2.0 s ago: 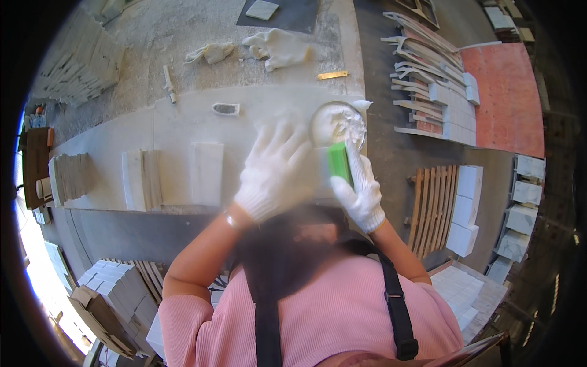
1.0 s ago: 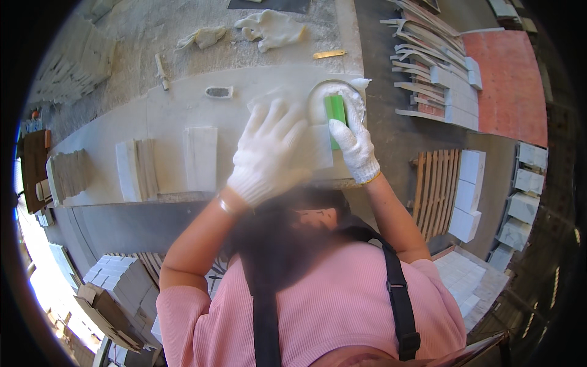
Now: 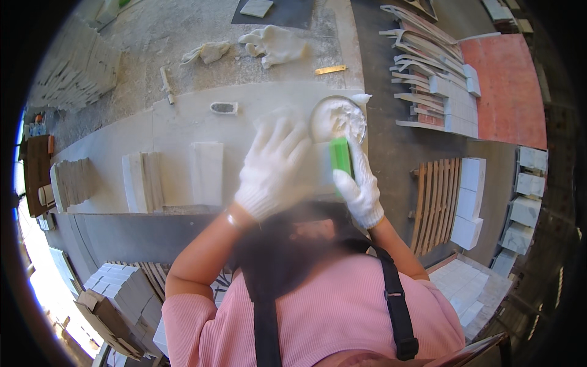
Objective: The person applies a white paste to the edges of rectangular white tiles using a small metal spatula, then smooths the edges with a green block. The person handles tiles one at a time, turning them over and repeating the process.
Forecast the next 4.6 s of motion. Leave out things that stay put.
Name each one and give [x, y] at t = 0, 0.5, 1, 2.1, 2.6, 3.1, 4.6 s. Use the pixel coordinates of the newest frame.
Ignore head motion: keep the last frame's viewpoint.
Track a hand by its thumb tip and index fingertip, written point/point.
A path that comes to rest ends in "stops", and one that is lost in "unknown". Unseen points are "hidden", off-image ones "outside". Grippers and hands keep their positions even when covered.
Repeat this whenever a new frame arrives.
green sanding block: [341, 161] [339, 136] [346, 167] [341, 152] [343, 178] [337, 144] [341, 177]
left hand: [304, 187]/[308, 140] [306, 187]/[308, 139] [306, 185]/[308, 139] [304, 184]/[308, 139] [304, 187]/[307, 142] [304, 186]/[308, 139] [294, 190]/[296, 141]
right hand: [339, 168]/[349, 131] [339, 159]/[349, 125] [341, 166]/[348, 132] [340, 165]/[351, 129] [338, 179]/[352, 141] [330, 162]/[348, 124] [352, 193]/[342, 179]

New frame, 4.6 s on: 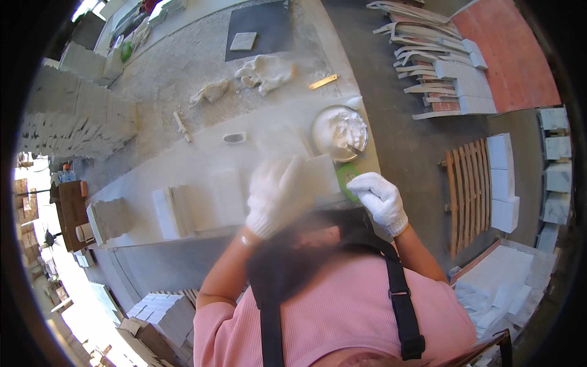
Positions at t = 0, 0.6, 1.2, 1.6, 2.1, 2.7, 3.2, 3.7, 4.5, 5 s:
stack of white marble tiles: [310, 180] [298, 187] [299, 182] [295, 164] stops
left hand: [307, 201]/[297, 156] [301, 217]/[273, 161] [297, 208]/[272, 160] [260, 207]/[225, 177] [249, 193]/[212, 183] [219, 184]/[192, 172] [222, 182]/[199, 171] [211, 224]/[199, 218] [217, 196]/[198, 185] [257, 197]/[260, 185]
right hand: [361, 194]/[349, 182] [289, 153]/[282, 124] [310, 174]/[300, 130] [335, 147]/[332, 123] [341, 156]/[336, 134] [352, 155]/[348, 136] [343, 158]/[338, 136] [338, 161]/[332, 140] [299, 191]/[285, 164] [339, 172]/[332, 159]

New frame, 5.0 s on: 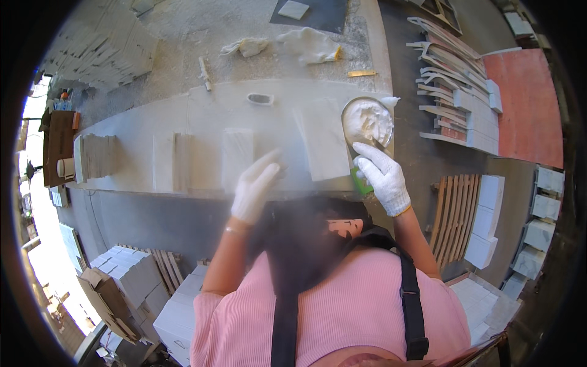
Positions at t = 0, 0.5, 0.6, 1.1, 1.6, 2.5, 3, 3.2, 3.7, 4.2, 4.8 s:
white marble tile: [325, 139] [325, 139] [323, 141] [323, 141] [328, 147] [335, 194] [353, 207] [358, 214] [361, 229] [342, 209] [315, 196]
left hand: [273, 164]/[275, 154] [296, 159]/[304, 159] [302, 160]/[306, 162] [305, 159]/[309, 164] [319, 175]/[315, 174] [311, 194]/[306, 178] [326, 215]/[321, 205] [328, 217]/[323, 209] [338, 229]/[337, 209] [339, 205]/[333, 197] [318, 191]/[312, 180]
right hand: [363, 162]/[358, 147] [355, 171]/[346, 159] [355, 171]/[345, 161] [358, 166]/[348, 156] [352, 169]/[343, 161] [360, 187]/[354, 177] [374, 199]/[378, 162] [377, 209]/[386, 173] [375, 231]/[389, 202] [404, 187]/[407, 176] [343, 171]/[352, 137]

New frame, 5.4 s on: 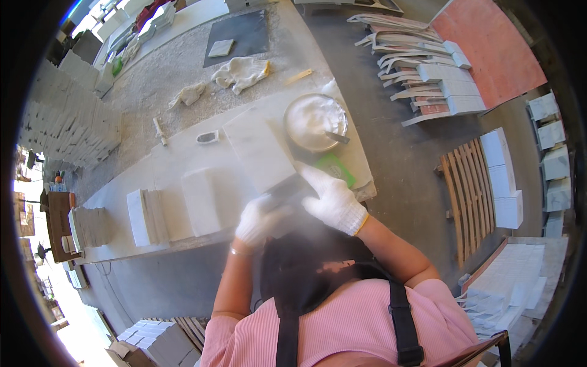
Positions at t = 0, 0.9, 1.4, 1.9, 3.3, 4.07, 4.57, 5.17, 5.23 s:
green sanding block: [336, 171] [376, 157] [263, 88] [265, 102] stops
white marble tile: [289, 204] [319, 215] [331, 213] [329, 209] [328, 194] stops
metal bowl of white paste: [316, 122] [316, 122] [316, 122] [314, 126] [320, 141] stops
small metal spatula blade: [337, 138] [337, 138] [337, 138] [337, 138] [347, 142] [347, 149] stops
left hand: [289, 212]/[283, 204] [313, 211]/[311, 202] [326, 210]/[321, 198] [323, 206]/[319, 202] [321, 189]/[317, 188] stops
right hand: [308, 199]/[299, 166] [380, 175]/[388, 146] [280, 95]/[261, 78] [310, 107]/[307, 103] [363, 141]/[356, 135] [366, 147]/[358, 144] stops

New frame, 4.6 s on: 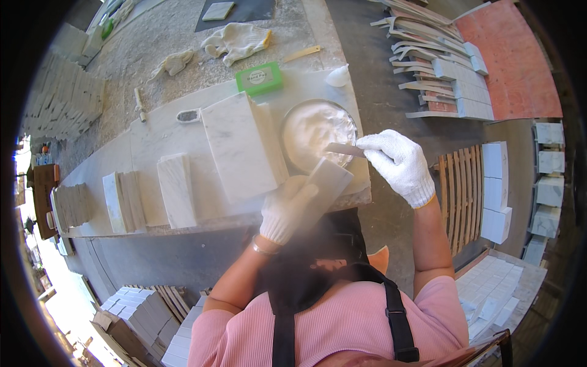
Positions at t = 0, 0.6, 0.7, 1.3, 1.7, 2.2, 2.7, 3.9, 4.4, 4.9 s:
small white squeeze bottle: [338, 77] [338, 77] [338, 77] [338, 77] [338, 77] [338, 77] [348, 70] [364, 166] [363, 166] [367, 162]
right hand: [371, 152]/[364, 143] [368, 150]/[359, 142] [368, 152]/[359, 144] [371, 151]/[363, 142] [370, 159]/[362, 152] [356, 136]/[353, 128] [342, 83]/[341, 70] [361, 177]/[358, 157] stops

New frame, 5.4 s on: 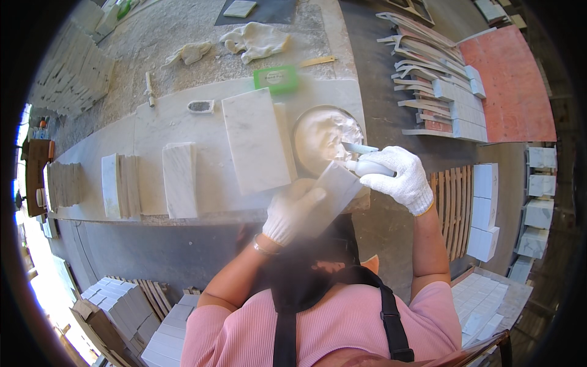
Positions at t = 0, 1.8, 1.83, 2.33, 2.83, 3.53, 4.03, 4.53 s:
small metal spatula blade: [360, 148] [349, 148] [347, 149] [351, 155] [350, 153] [355, 156] [359, 142] [359, 142]
small white squeeze bottle: [371, 168] [343, 94] [343, 94] [343, 94] [343, 94] [343, 94] [343, 94] [381, 126]
right hand: [366, 180]/[364, 162] [366, 150]/[362, 140] [364, 151]/[360, 141] [370, 159]/[365, 147] [372, 160]/[368, 148] [376, 157]/[372, 147] [356, 107]/[366, 90] [373, 139]/[375, 119]

